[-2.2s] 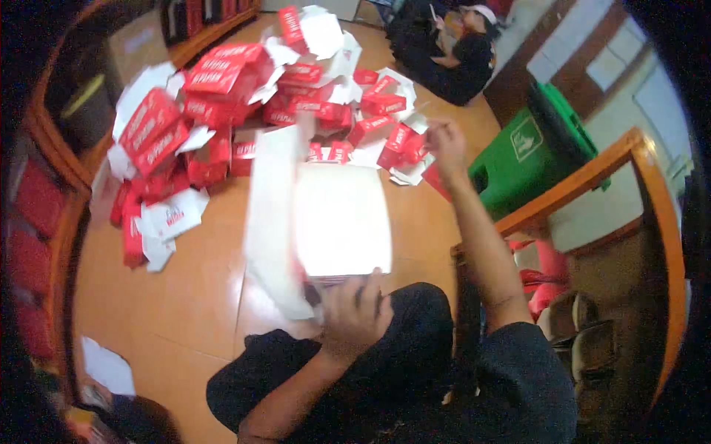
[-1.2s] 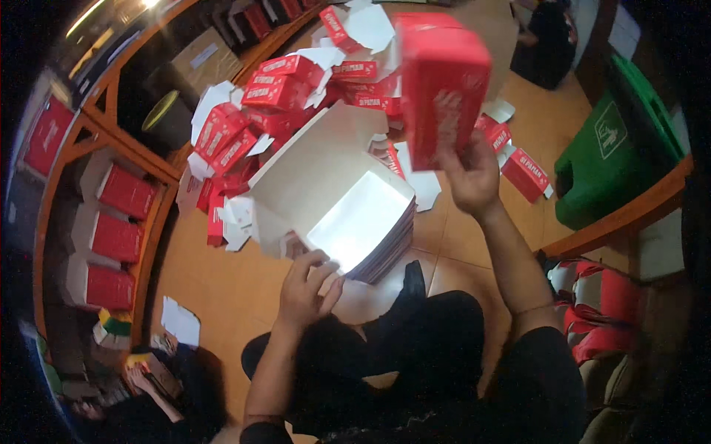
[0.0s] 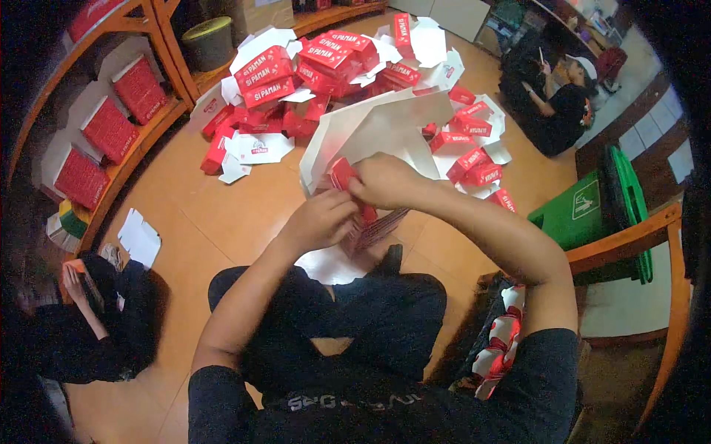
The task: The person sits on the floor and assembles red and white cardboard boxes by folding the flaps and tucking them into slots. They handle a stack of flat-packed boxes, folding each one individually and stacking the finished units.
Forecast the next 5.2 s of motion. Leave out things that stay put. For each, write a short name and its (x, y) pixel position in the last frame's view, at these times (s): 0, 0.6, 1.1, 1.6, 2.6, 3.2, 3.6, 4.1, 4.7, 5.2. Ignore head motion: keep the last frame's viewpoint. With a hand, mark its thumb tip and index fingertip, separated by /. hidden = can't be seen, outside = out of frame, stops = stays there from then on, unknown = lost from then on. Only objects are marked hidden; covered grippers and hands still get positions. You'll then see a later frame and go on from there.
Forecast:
tall stack of nested red boxes: (372, 225) (367, 226) (369, 228) (377, 219) (347, 211) (351, 204) (345, 211) (330, 223) (315, 230) (326, 232)
red and white cardboard box: (372, 166) (376, 181) (383, 184) (381, 162) (336, 188) (346, 189) (343, 186) hidden hidden hidden
red and white cardboard box: hidden hidden hidden hidden (417, 170) (434, 131) (384, 121) (357, 163) (346, 159) (348, 161)
left hand: (349, 223)/(353, 210) (342, 213)/(347, 197) (341, 209)/(345, 190) (348, 180)/(336, 164) (289, 176)/(284, 168) (320, 221)/(322, 207) (320, 213)/(317, 197) (311, 213)/(308, 201) (316, 211)/(314, 200) (319, 220)/(326, 208)
right hand: (352, 181)/(365, 179) (348, 179)/(369, 188) (344, 188)/(365, 195) (419, 185)/(426, 173) (421, 187)/(418, 182) (414, 153)/(421, 150) (416, 199)/(413, 184) (412, 205)/(406, 196) (339, 206)/(352, 202) (322, 165)/(345, 178)

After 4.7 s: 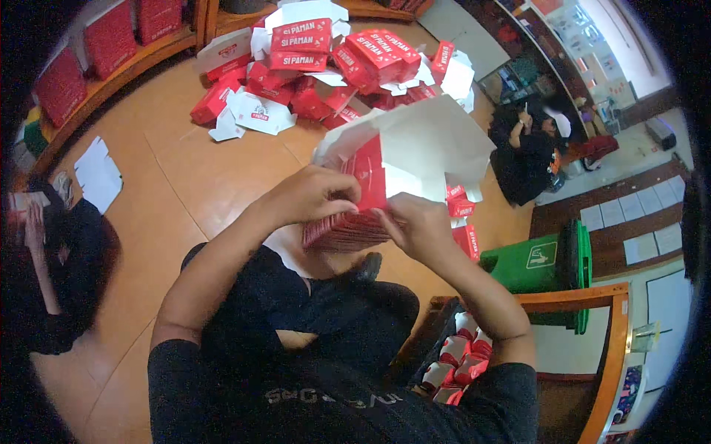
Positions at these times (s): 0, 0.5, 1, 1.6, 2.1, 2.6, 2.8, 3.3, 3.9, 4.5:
tall stack of nested red boxes: (344, 230) (352, 235) (359, 230) (381, 230) (352, 224) (360, 200) (349, 202) (354, 196) (330, 225) (323, 237)
red and white cardboard box: (400, 172) (396, 173) (402, 184) (394, 183) (343, 182) (341, 187) (335, 192) (354, 180) (338, 177) hidden
red and white cardboard box: (386, 47) (386, 47) (386, 47) (386, 47) (386, 47) (386, 47) (387, 44) (483, 59) (420, 141) (375, 160)
left hand: (350, 211)/(351, 199) (347, 220)/(359, 211) (342, 194)/(351, 188) (362, 196)/(356, 157) (296, 199)/(290, 165) (305, 231)/(286, 191) (307, 246)/(289, 219) (311, 233)/(312, 216) (317, 224)/(311, 205) (314, 217)/(311, 205)
right hand: (380, 214)/(391, 214) (369, 167)/(380, 186) (358, 169)/(371, 193) (435, 203)/(427, 190) (408, 194)/(393, 187) (404, 76)/(419, 74) (392, 52)/(407, 52) (477, 103)/(480, 101) (419, 219)/(417, 210) (403, 212)/(408, 204)

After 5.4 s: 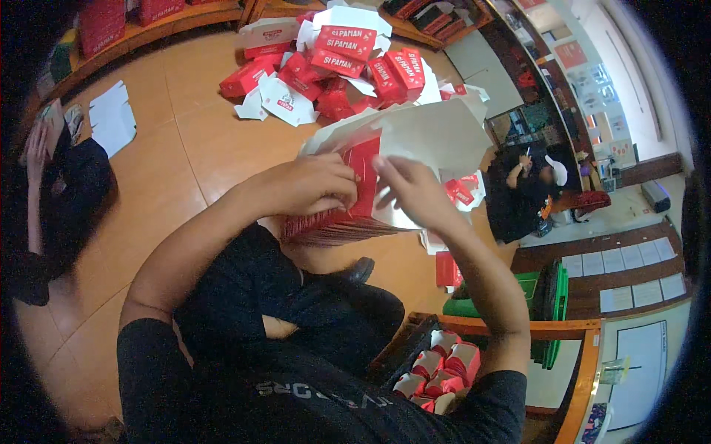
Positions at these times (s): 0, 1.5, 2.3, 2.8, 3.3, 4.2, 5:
tall stack of nested red boxes: (339, 225) (359, 228) (329, 205) (333, 204) (336, 201) (357, 193) (357, 193)
red and white cardboard box: (394, 172) (386, 184) (358, 162) (353, 165) (318, 160) (391, 172) (391, 172)
red and white cardboard box: (448, 269) (448, 269) (448, 269) (448, 269) (451, 269) (357, 264) (228, 300)
left hand: (334, 211)/(345, 202) (347, 180)/(336, 155) (349, 157)/(340, 131) (342, 156)/(329, 133) (247, 162)/(246, 144) (298, 288)/(275, 212) (197, 293)/(184, 278)
right hand: (374, 170)/(374, 189) (475, 183)/(463, 180) (415, 196)/(412, 184) (416, 201)/(407, 189) (451, 264)/(455, 275) (386, 319)/(383, 314) (246, 270)/(251, 258)

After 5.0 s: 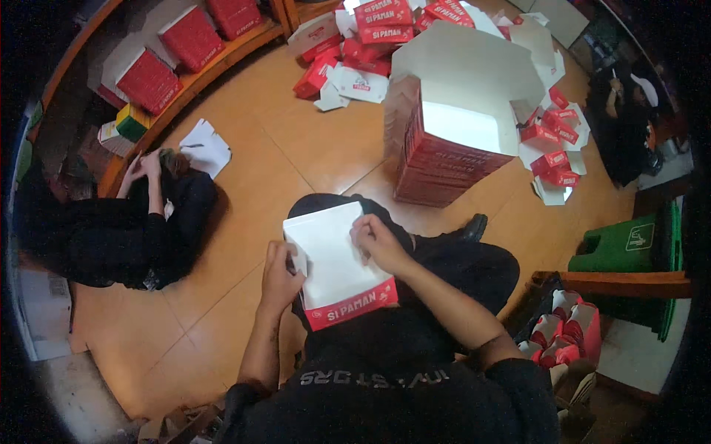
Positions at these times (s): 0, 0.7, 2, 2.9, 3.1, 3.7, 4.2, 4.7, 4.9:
red and white cardboard box: (339, 270) (336, 285) (324, 291) (393, 271) (394, 281) (406, 341) (383, 332) (378, 305) (378, 307)
left hand: (308, 266)/(294, 254) (289, 250)/(288, 229) (291, 275)/(283, 290) (322, 301)/(331, 275) (347, 290)/(332, 277) (329, 337)/(359, 299) (358, 292)/(350, 276) (337, 266)/(333, 256) (340, 267)/(335, 262)
right hand: (351, 239)/(356, 228) (370, 247)/(366, 231) (343, 286)/(345, 260) (453, 256)/(423, 245) (454, 274)/(424, 253) (482, 368)/(469, 277) (440, 295)/(446, 286) (434, 278)/(437, 268) (433, 278)/(432, 275)

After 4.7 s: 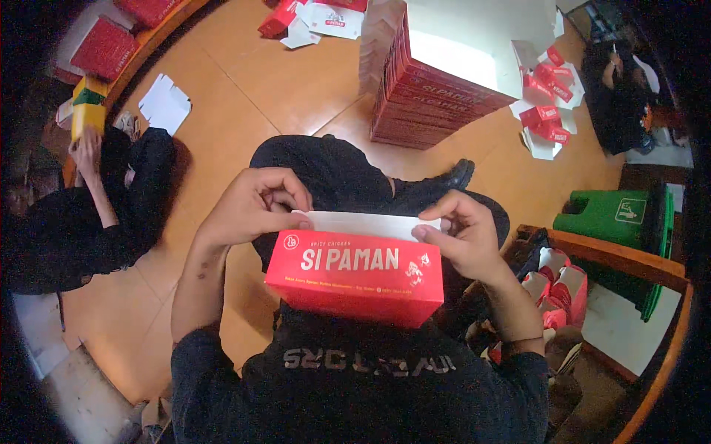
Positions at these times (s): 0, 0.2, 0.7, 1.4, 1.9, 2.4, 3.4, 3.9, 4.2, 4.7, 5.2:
red and white cardboard box: (355, 266) (356, 267) (362, 273) (368, 272) (378, 263) (387, 253) (370, 265) (375, 254) stops
left hand: (304, 220)/(299, 208) (309, 221)/(303, 216) (318, 219)/(317, 227) (274, 208)/(331, 232) (287, 194)/(327, 225) (301, 196)/(333, 221) (307, 215)/(321, 224) (334, 226)/(344, 210) (361, 298)/(373, 203) (351, 290)/(364, 207) (344, 292)/(365, 211)
right hand: (421, 233)/(424, 222) (420, 233)/(419, 229) (447, 240)/(413, 240) (481, 264)/(437, 227) (459, 228)/(438, 234) (462, 213)/(449, 223) (431, 230)/(422, 228) (420, 235)/(406, 214) (402, 227)/(391, 209) (395, 250)/(393, 209) (396, 260)/(392, 224)

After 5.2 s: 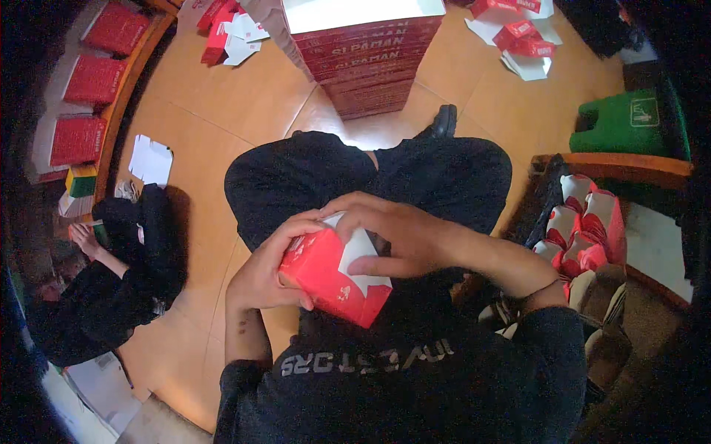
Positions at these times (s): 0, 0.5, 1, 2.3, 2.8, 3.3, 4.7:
red and white cardboard box: (337, 270) (336, 278) (332, 280) (325, 266) (324, 269) (319, 275) (304, 245)
left hand: (317, 315)/(318, 226) (322, 322)/(315, 230) (325, 323)/(312, 230) (297, 296)/(303, 223) (306, 304)/(302, 226) (313, 314)/(294, 227) (352, 274)/(298, 212)
right hand: (356, 274)/(340, 238) (347, 281)/(328, 228) (345, 253)/(327, 233) (337, 244)/(349, 226) (335, 262)/(342, 252) (324, 269)/(319, 229) (331, 234)/(329, 195)

